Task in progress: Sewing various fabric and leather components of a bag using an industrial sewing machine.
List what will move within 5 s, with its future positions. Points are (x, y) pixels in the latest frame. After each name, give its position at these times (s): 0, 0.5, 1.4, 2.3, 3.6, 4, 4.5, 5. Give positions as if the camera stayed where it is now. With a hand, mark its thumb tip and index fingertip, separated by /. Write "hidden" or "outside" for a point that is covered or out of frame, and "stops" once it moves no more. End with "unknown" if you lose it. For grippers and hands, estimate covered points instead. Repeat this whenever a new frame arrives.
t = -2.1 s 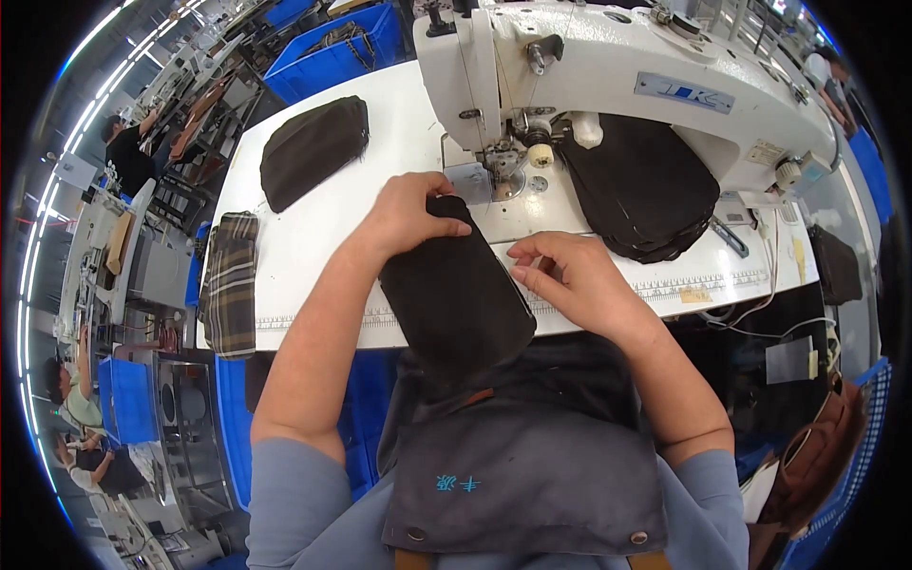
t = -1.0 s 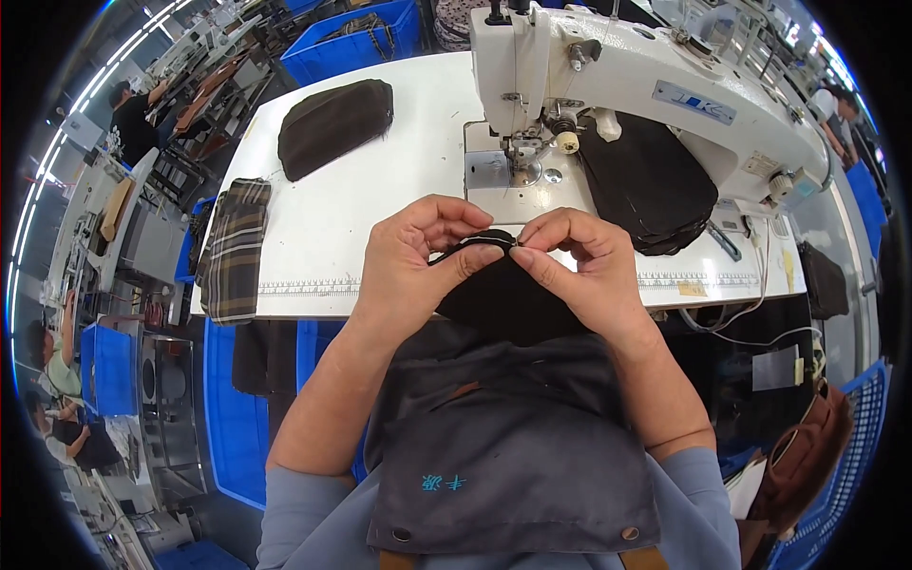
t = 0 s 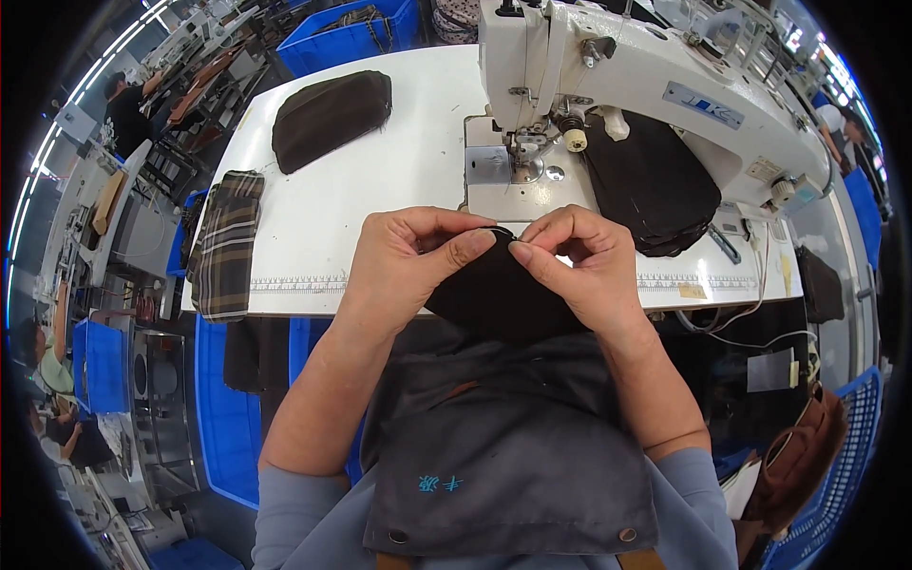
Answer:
dark layered fabric panel: (502, 289) (478, 283) (472, 251) (469, 223) (473, 211) (473, 209) (471, 202) (469, 202)
left hand: (485, 239)/(484, 223) (486, 193)/(483, 193) (500, 168)/(497, 164) (452, 145)/(440, 141) (504, 290)/(512, 276) (504, 285)/(506, 278) (491, 273)/(511, 253) (479, 279)/(511, 275)
right hand: (514, 252)/(530, 253) (514, 252)/(507, 227) (530, 218)/(515, 202) (528, 206)/(517, 186) (537, 299)/(544, 293) (540, 284)/(543, 268) (528, 273)/(536, 264) (538, 289)/(538, 277)

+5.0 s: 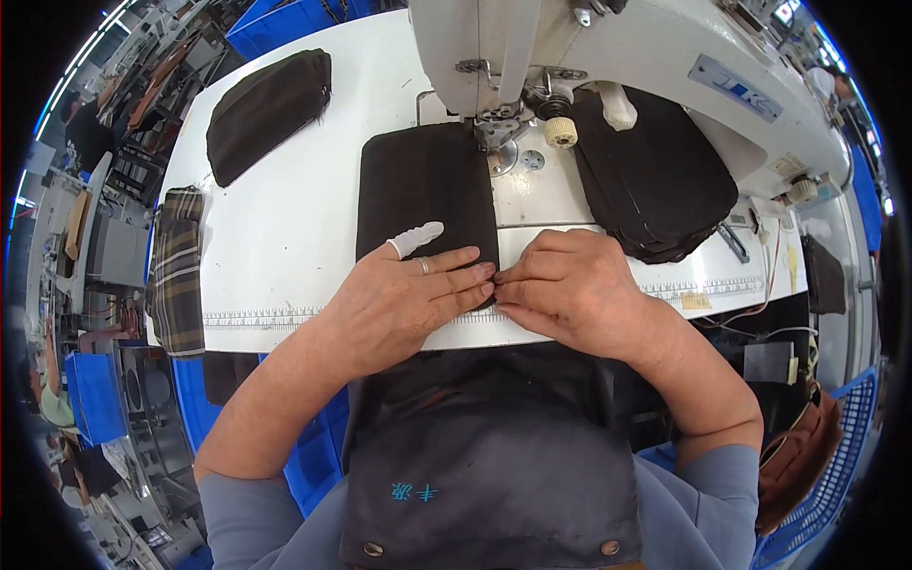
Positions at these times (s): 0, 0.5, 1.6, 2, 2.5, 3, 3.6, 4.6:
dark layered fabric panel: (426, 204) (418, 147) (373, 152) (380, 175) (385, 177) (387, 176) (392, 184) (391, 183)
left hand: (445, 296)/(483, 288) (438, 226)/(472, 223) (436, 216)/(462, 161) (452, 243)/(474, 163) (421, 242)/(467, 185) (465, 224)/(472, 207) (460, 246)/(468, 233) (448, 237)/(464, 216)
right hand: (515, 306)/(514, 294) (513, 235)/(504, 221) (508, 207)/(500, 179) (506, 208)/(496, 186) (505, 246)/(493, 224) (494, 254)/(503, 240) (498, 269)/(501, 254) (503, 231)/(500, 217)

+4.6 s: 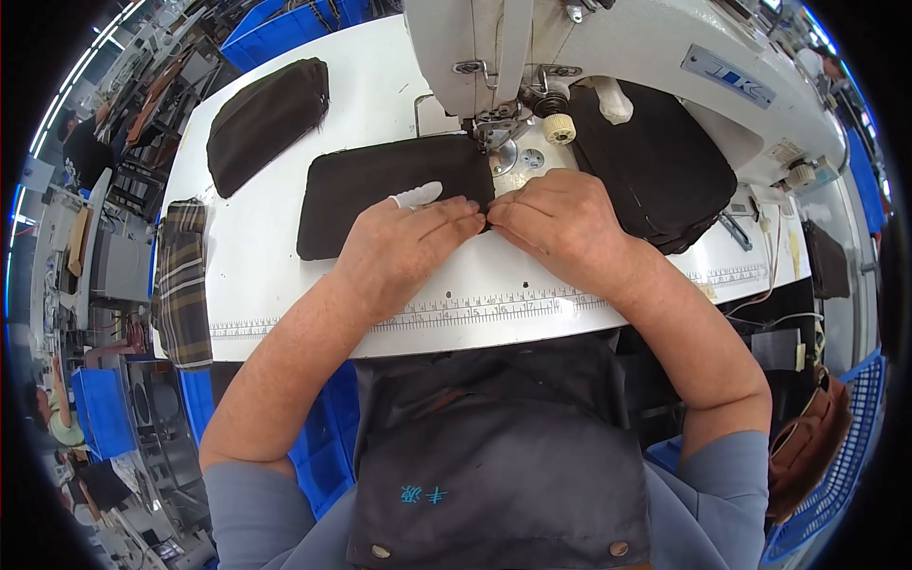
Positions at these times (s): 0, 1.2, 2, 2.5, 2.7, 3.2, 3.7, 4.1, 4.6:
dark layered fabric panel: (392, 188) (376, 143) (428, 252) (436, 254) (428, 228) stops
left hand: (451, 239)/(466, 218) (422, 182)/(471, 160) (469, 187)/(466, 142) (469, 201)/(471, 167) (488, 343)/(508, 272) (467, 320)/(486, 304) (471, 333)/(480, 316) (472, 329)/(483, 317) (477, 333)/(481, 324)
right hand: (506, 231)/(502, 218) (502, 214)/(495, 171) (507, 216)/(502, 191) (504, 292)/(503, 256) (513, 342)/(519, 316) (517, 346)/(510, 326) (516, 343)/(511, 328) (517, 342)/(515, 329) (522, 333)/(521, 317)

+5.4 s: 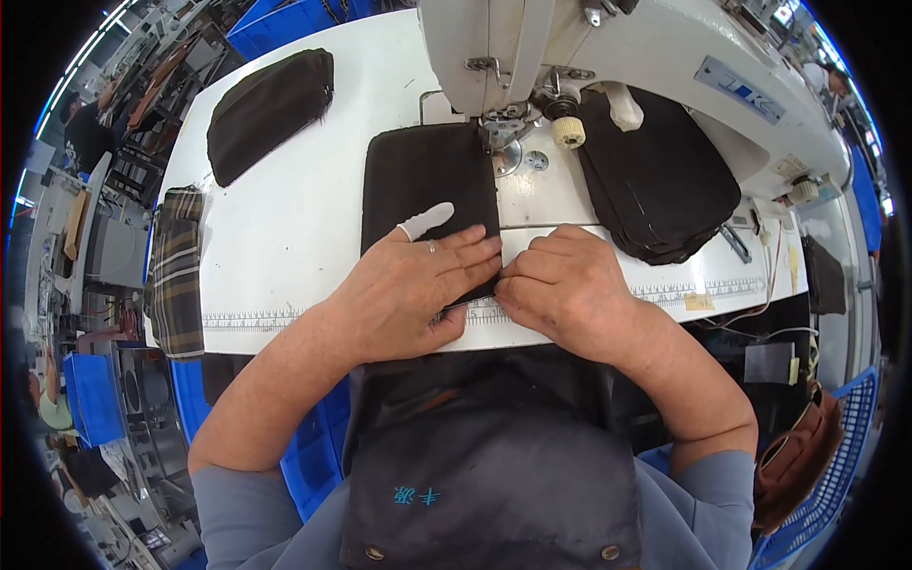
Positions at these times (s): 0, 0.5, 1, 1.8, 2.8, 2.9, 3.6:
dark layered fabric panel: (429, 199) (427, 145) (405, 109) (381, 186) (390, 170) stops
left hand: (448, 311)/(492, 265) (432, 221)/(478, 215) (445, 172)/(474, 159) (482, 269)/(476, 168) (458, 234)/(484, 199) (457, 232)/(484, 201) (450, 228)/(487, 208)
right hand: (512, 302)/(516, 296) (510, 232)/(510, 223) (505, 205)/(494, 168) (509, 221)/(502, 197) (511, 232)/(509, 216) stops

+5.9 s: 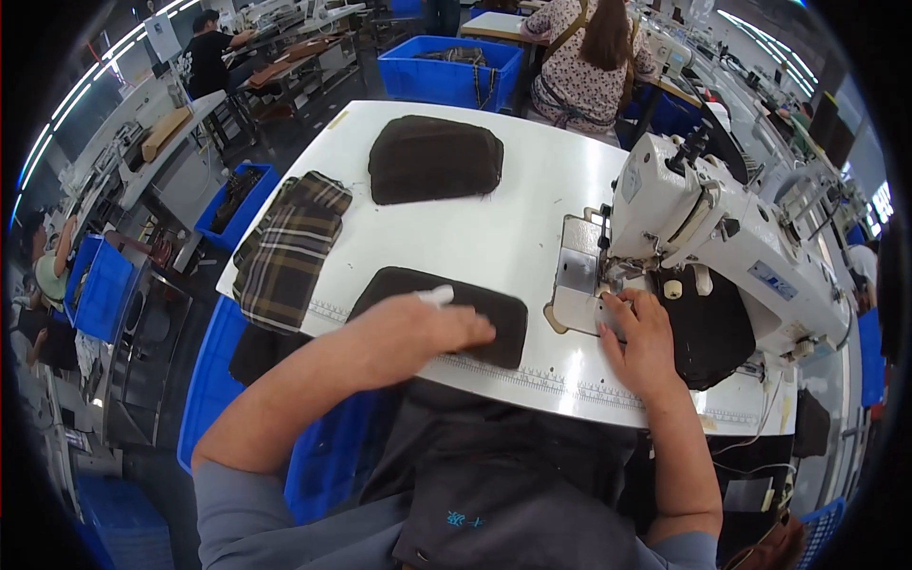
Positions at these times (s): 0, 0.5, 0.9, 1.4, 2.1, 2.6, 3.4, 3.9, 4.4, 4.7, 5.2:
dark layered fabric panel: (439, 313) (434, 177) stops
dark fabric panel: (708, 325) (708, 325) (708, 325) (704, 319) (571, 389) (564, 359) (605, 379) (551, 412) (559, 381) (570, 391) (565, 389)
plaid fabric panel: (289, 254) (289, 254) (289, 254) (289, 254) (289, 254) (286, 250) (473, 320) (493, 312) (569, 311) hidden hidden
left hand: (450, 351)/(494, 339) (507, 333)/(531, 291) (601, 340)/(610, 328) (665, 346)/(680, 341) (495, 429)/(511, 420) (302, 336)/(288, 306) (512, 411)/(522, 381) (516, 286)/(497, 258) (555, 316)/(557, 316) (563, 340)/(565, 326) (561, 332)/(557, 325)
right hand: (604, 327)/(610, 295) (590, 336)/(588, 319) (598, 413)/(599, 397) (590, 419)/(593, 403) (619, 335)/(617, 342) (623, 326)/(626, 327) (661, 333)/(657, 336) (595, 360)/(592, 358) (582, 345)/(590, 345) (584, 352)/(593, 356) (581, 356)/(592, 356)

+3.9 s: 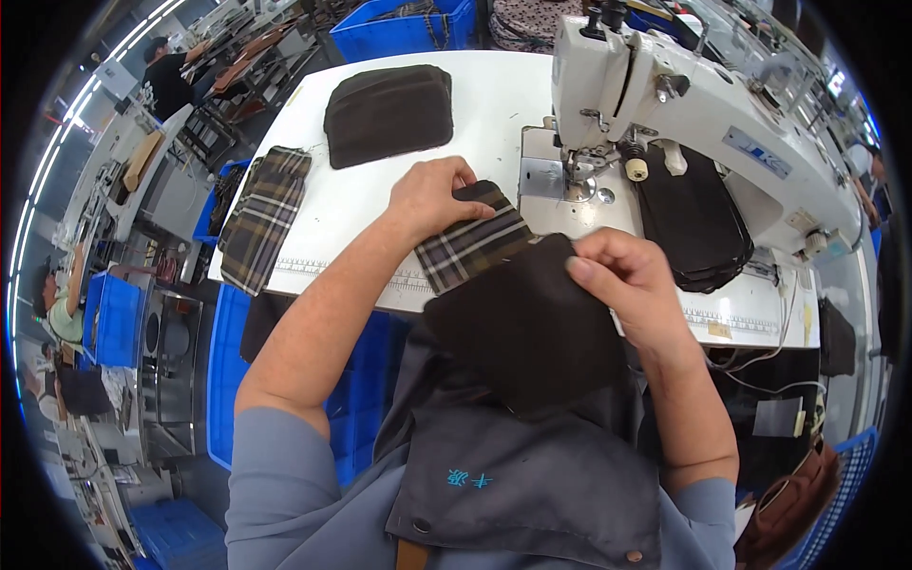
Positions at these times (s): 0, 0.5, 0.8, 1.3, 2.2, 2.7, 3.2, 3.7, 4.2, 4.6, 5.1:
dark fabric panel: (524, 325) (527, 290) (539, 298) (534, 297) (511, 252) (510, 244) (520, 220) (523, 220) stops
plaid fabric panel: (473, 242) (535, 219) hidden hidden hidden hidden hidden hidden hidden hidden hidden
left hand: (487, 209)/(465, 187) (511, 221)/(519, 224) (522, 244)/(527, 231) (522, 238)/(521, 234) (546, 182)/(541, 174) (546, 173)/(542, 167) (545, 267)/(548, 240) (525, 300)/(539, 296) (531, 305)/(543, 299) (525, 309)/(534, 302) (529, 299)/(538, 280)
right hand: (567, 263)/(565, 263) (549, 249)/(561, 249) (551, 256)/(565, 260) (550, 261)/(565, 261) (574, 230)/(562, 216) (577, 226)/(564, 207) (582, 237)/(579, 224) (561, 339)/(557, 310) (562, 331)/(576, 330) (570, 317)/(577, 302) (572, 300)/(567, 283)

